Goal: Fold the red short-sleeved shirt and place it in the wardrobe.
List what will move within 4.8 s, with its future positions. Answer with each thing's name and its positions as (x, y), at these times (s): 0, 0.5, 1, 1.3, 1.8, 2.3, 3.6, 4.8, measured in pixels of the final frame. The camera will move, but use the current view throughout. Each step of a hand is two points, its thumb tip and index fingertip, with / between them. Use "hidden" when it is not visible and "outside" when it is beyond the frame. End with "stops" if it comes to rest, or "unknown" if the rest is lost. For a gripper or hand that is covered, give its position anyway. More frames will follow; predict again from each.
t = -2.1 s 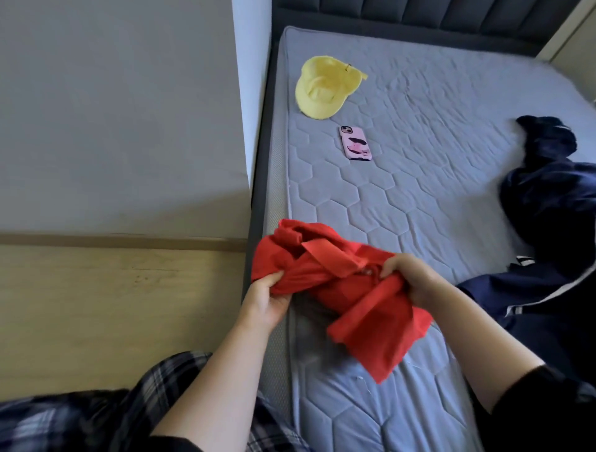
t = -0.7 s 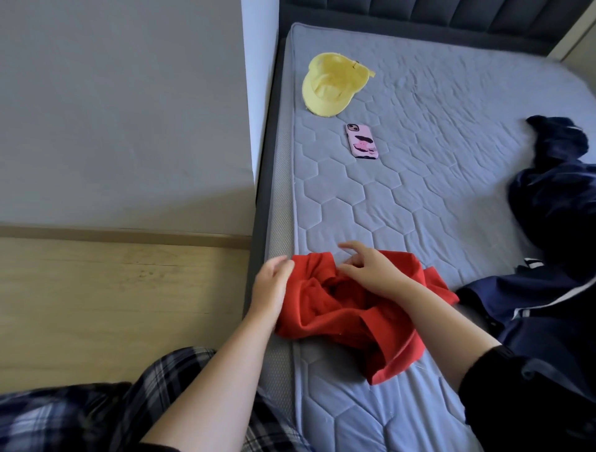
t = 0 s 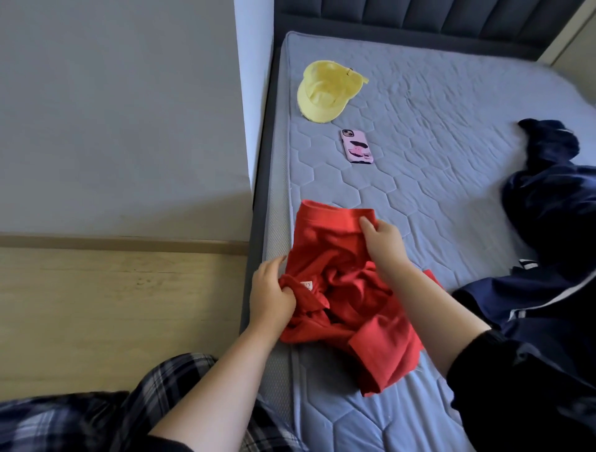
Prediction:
red short-sleeved polo shirt: (349, 294) (376, 273) (381, 328) (384, 314) (341, 141) (130, 39) outside outside
left hand: (278, 289)/(283, 254) (332, 282)/(323, 257) (319, 256)/(307, 267) (312, 191)/(303, 188) (275, 160)/(283, 124) outside unknown
right hand: (360, 219)/(358, 235) (391, 141)/(377, 151) (341, 261)/(318, 223) (333, 232)/(343, 230) outside outside unknown

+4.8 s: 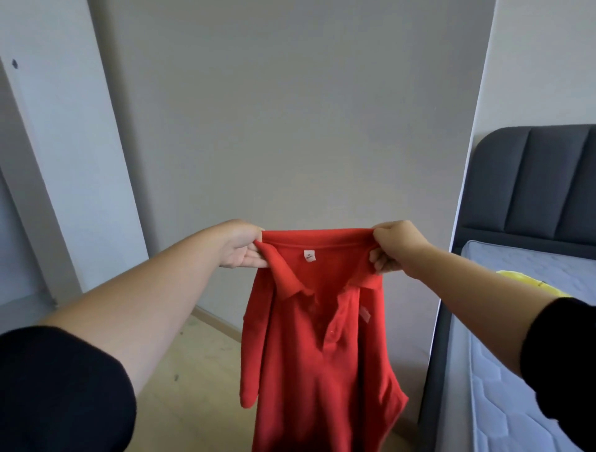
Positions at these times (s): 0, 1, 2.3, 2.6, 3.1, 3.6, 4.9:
red short-sleeved polo shirt: (319, 349) (336, 333) outside outside outside (578, 448) outside
left hand: (255, 246)/(274, 243) (309, 219)/(293, 233) (503, 34)/(478, 51) (586, 134)/(553, 154) (513, 358)/(490, 364) (549, 324)/(522, 304) outside
right hand: (384, 240)/(370, 244) (370, 222)/(381, 235) outside outside outside outside outside

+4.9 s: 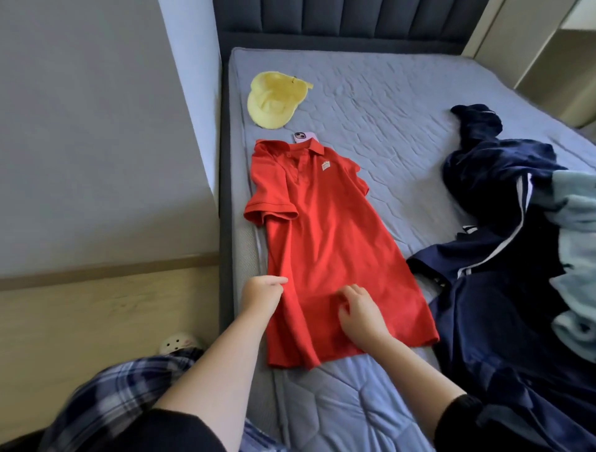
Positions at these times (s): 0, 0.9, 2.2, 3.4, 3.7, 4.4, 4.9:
red short-sleeved polo shirt: (331, 252) (318, 257) (314, 253) (335, 275) (328, 273) (310, 262) (308, 261)
left hand: (276, 292)/(287, 280) (266, 309)/(265, 285) (315, 317)/(333, 303) (301, 294)/(309, 291) (260, 267)/(247, 247) (260, 258)/(260, 257) (235, 261)/(233, 262)
right hand: (349, 310)/(343, 296) (312, 359)/(310, 304) (390, 291)/(394, 295) (378, 285)/(371, 258) (333, 260)/(333, 248) (323, 193)/(322, 191) (300, 187)/(295, 185)

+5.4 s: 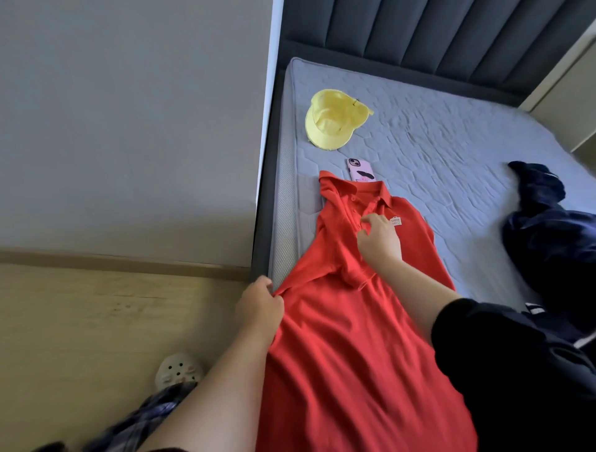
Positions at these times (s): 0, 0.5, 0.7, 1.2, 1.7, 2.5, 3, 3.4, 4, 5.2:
red short-sleeved polo shirt: (363, 317) (362, 306) (357, 303) (352, 297) (350, 293) (370, 317) (373, 335) (374, 336) (357, 316) (352, 281)
left hand: (272, 298)/(272, 289) (307, 280)/(308, 272) (280, 262)/(282, 261) (289, 266)/(292, 251) (280, 263)/(278, 248) (288, 351)/(286, 353) (252, 431)/(250, 434) (259, 342)/(267, 331) (319, 278)/(313, 280) (310, 237)/(307, 240)
right hand: (364, 235)/(363, 225) (345, 237)/(347, 237) (344, 234)/(354, 238) (334, 218)/(337, 227) (345, 205)/(350, 222) (297, 289)/(277, 266) (287, 347)/(281, 316) (331, 352)/(327, 333) (364, 273)/(366, 278) (334, 191)/(337, 201)

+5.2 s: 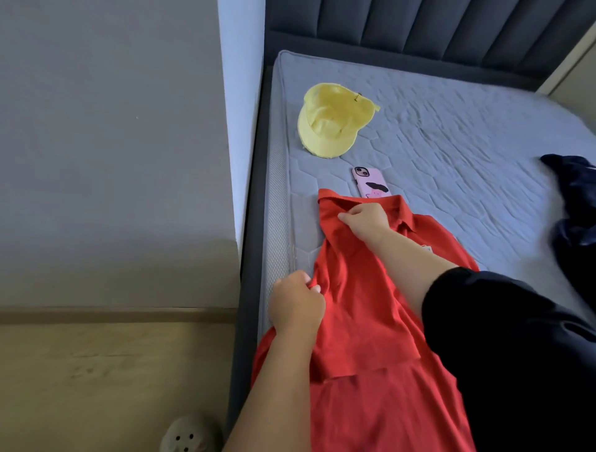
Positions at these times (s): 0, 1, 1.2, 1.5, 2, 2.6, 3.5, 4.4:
red short-sleeved polo shirt: (372, 340) (378, 348) (377, 345) (373, 343) (371, 342) (369, 336) (381, 341) (394, 356)
left hand: (312, 282)/(308, 285) (299, 316)/(296, 304) (266, 304)/(266, 305) (263, 304)/(268, 292) (285, 312)/(272, 277) (268, 301)/(265, 293) (328, 308)/(314, 270) (386, 315)/(370, 273)
right hand: (340, 213)/(345, 226) (347, 246)/(344, 250) (341, 237)/(341, 238) (339, 226)/(340, 221) (339, 211)/(329, 204) (328, 213)/(325, 211) (332, 245)/(319, 229) (462, 276)/(460, 291)

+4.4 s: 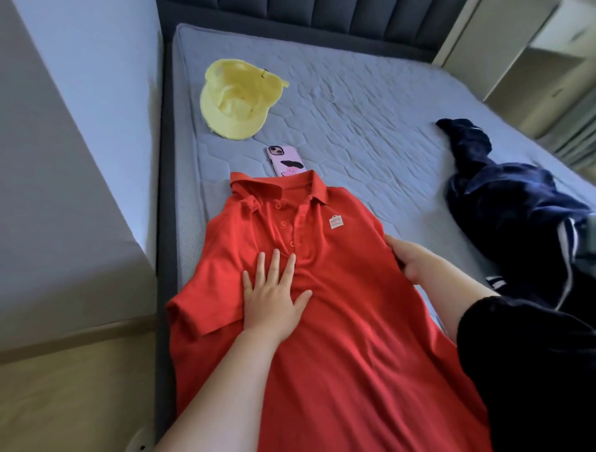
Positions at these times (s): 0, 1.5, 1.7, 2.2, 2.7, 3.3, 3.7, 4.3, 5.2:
red short-sleeved polo shirt: (321, 322) (331, 326) (333, 325) (323, 327) (311, 336) (307, 327) (301, 308) (300, 292) (312, 296)
left hand: (309, 286)/(291, 249) (335, 298)/(320, 260) (332, 300)/(319, 263) (332, 299)/(315, 259) (271, 300)/(266, 261) (278, 268)/(273, 278) (262, 246)/(260, 217) (247, 223)/(247, 200) (248, 174)/(245, 188)
right hand: (374, 237)/(372, 251) (427, 248)/(429, 246) (416, 231)/(419, 226) (354, 261)/(358, 234) (340, 302)/(334, 270) (339, 289)/(337, 257) (321, 233)/(322, 221) (290, 204)/(284, 204) (331, 182)/(333, 177)

